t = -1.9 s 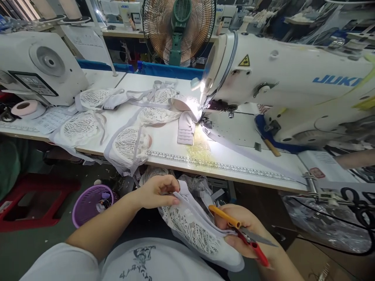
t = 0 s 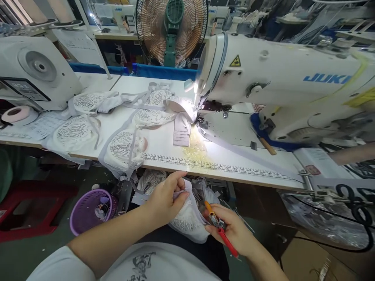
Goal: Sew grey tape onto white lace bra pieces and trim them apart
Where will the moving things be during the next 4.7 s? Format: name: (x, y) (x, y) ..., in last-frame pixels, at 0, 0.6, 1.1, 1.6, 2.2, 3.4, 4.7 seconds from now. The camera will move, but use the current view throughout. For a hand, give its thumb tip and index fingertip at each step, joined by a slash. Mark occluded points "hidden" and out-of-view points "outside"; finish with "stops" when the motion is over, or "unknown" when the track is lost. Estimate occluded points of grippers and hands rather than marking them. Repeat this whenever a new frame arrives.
red and orange scissors: (218, 224) (213, 191) (204, 202) (205, 203) (215, 213) (219, 210) (218, 224)
white lace bra with grey tape: (189, 216) (186, 210) (184, 206) (186, 209) (186, 208) (188, 207) (175, 207)
left hand: (184, 193)/(187, 175) (187, 194)/(184, 188) (189, 190)/(178, 193) (191, 192)/(180, 194) (188, 194)/(180, 195) (192, 195)/(180, 194) (161, 178)/(155, 175)
right hand: (206, 224)/(206, 223) (193, 192)/(198, 191) (187, 196)/(191, 197) (192, 204)/(200, 202) (209, 216)/(224, 216) (202, 208)/(205, 206) (211, 221)/(217, 228)

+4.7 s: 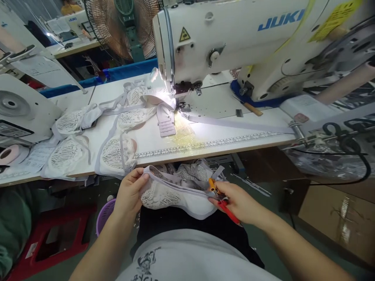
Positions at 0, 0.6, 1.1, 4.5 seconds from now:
red and orange scissors: (219, 198) (227, 203) (160, 227) (210, 167)
white lace bra with grey tape: (175, 195) (170, 201) (132, 229) (167, 186)
white lace bra with grey tape: (138, 97) (138, 97) (138, 97) (122, 121)
left hand: (152, 174)/(148, 172) (141, 185)/(139, 182) (82, 230)/(84, 223) (90, 124)/(89, 117)
right hand: (213, 198)/(220, 202) (214, 198)/(212, 196) (177, 215)/(171, 219) (195, 173)/(188, 164)

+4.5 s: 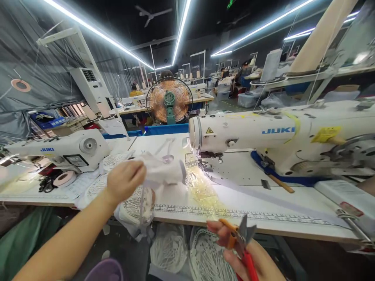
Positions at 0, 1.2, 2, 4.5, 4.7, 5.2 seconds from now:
red and orange scissors: (241, 246) (174, 183) (194, 196) (214, 248) (200, 232) (229, 221)
white lace bra with grey tape: (159, 172) (147, 213) (150, 218) (158, 248) (160, 233) (190, 240)
left hand: (140, 171)/(142, 167) (126, 245)/(144, 229) (169, 195)/(171, 188) (135, 217)/(138, 216) (144, 210)/(147, 204) (148, 182)/(146, 173)
right hand: (224, 247)/(215, 233) (166, 190)/(174, 188) (189, 205)/(202, 205) (199, 270)/(185, 230) (186, 242)/(192, 231) (214, 234)/(218, 228)

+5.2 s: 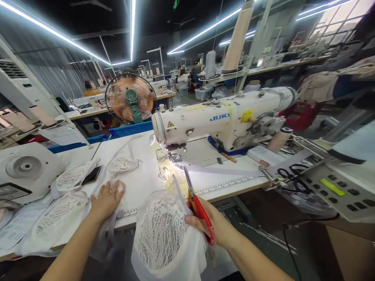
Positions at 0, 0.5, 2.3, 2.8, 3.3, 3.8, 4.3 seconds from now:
red and orange scissors: (196, 203) (194, 226) (181, 269) outside outside (200, 256) (215, 249)
white lace bra with grey tape: (166, 234) (200, 272) outside outside outside outside (182, 271)
left hand: (120, 191)/(117, 182) (195, 253)/(190, 243) (165, 275)/(169, 277) (158, 264)/(149, 280) outside (153, 249)/(154, 249) (189, 279)/(192, 280)
right hand: (185, 219)/(189, 212) (188, 248)/(196, 240) (177, 279)/(186, 269) outside outside (208, 259)/(208, 258) (207, 263)/(210, 254)

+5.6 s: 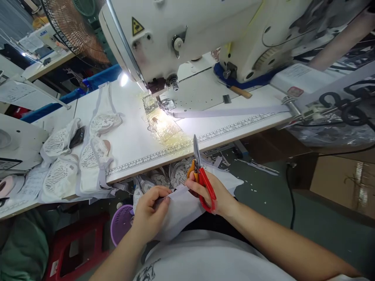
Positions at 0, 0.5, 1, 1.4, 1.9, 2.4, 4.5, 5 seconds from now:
red and orange scissors: (200, 173) (202, 190) (209, 207) (207, 209) (201, 190) (194, 200) hidden (270, 186)
white lace bra with grey tape: (176, 211) (178, 209) (174, 212) (173, 213) (175, 213) (174, 211) (187, 208) (186, 210)
left hand: (167, 198)/(170, 202) (180, 197)/(179, 199) (175, 190)/(172, 195) (174, 190)/(171, 195) (176, 202)/(173, 206) (176, 199)/(174, 201) (162, 208)/(170, 207) (160, 206)/(163, 211)
right hand: (185, 183)/(192, 184) (184, 197)/(193, 192) (202, 221)/(213, 217) (196, 222)/(212, 217) (187, 199)/(193, 195) (185, 200)/(198, 199) unknown

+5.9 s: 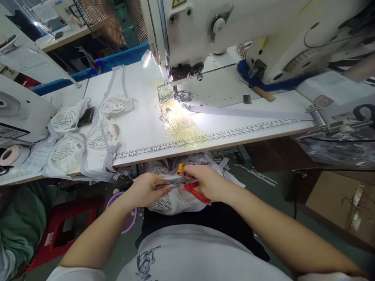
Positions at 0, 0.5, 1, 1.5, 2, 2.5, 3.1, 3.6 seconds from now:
red and orange scissors: (187, 183) (179, 182) (194, 189) (203, 200) (203, 202) (201, 193) (210, 181) (206, 183)
white lace bra with grey tape: (176, 200) (171, 200) (176, 206) (174, 213) (163, 211) (163, 203) (163, 204) (163, 208)
left hand: (170, 189)/(169, 192) (166, 185)/(165, 190) (151, 192)/(157, 190) (146, 206)/(156, 197) (141, 194)/(146, 189) (141, 184)/(145, 179) (140, 183)/(139, 180) (136, 187)/(135, 180)
right hand: (184, 184)/(183, 183) (176, 187)/(179, 185) (188, 189)/(193, 191) (195, 200)/(200, 205) (193, 202)/(193, 206) (189, 193)/(190, 193) (193, 189)/(196, 189) (190, 191)/(193, 193)

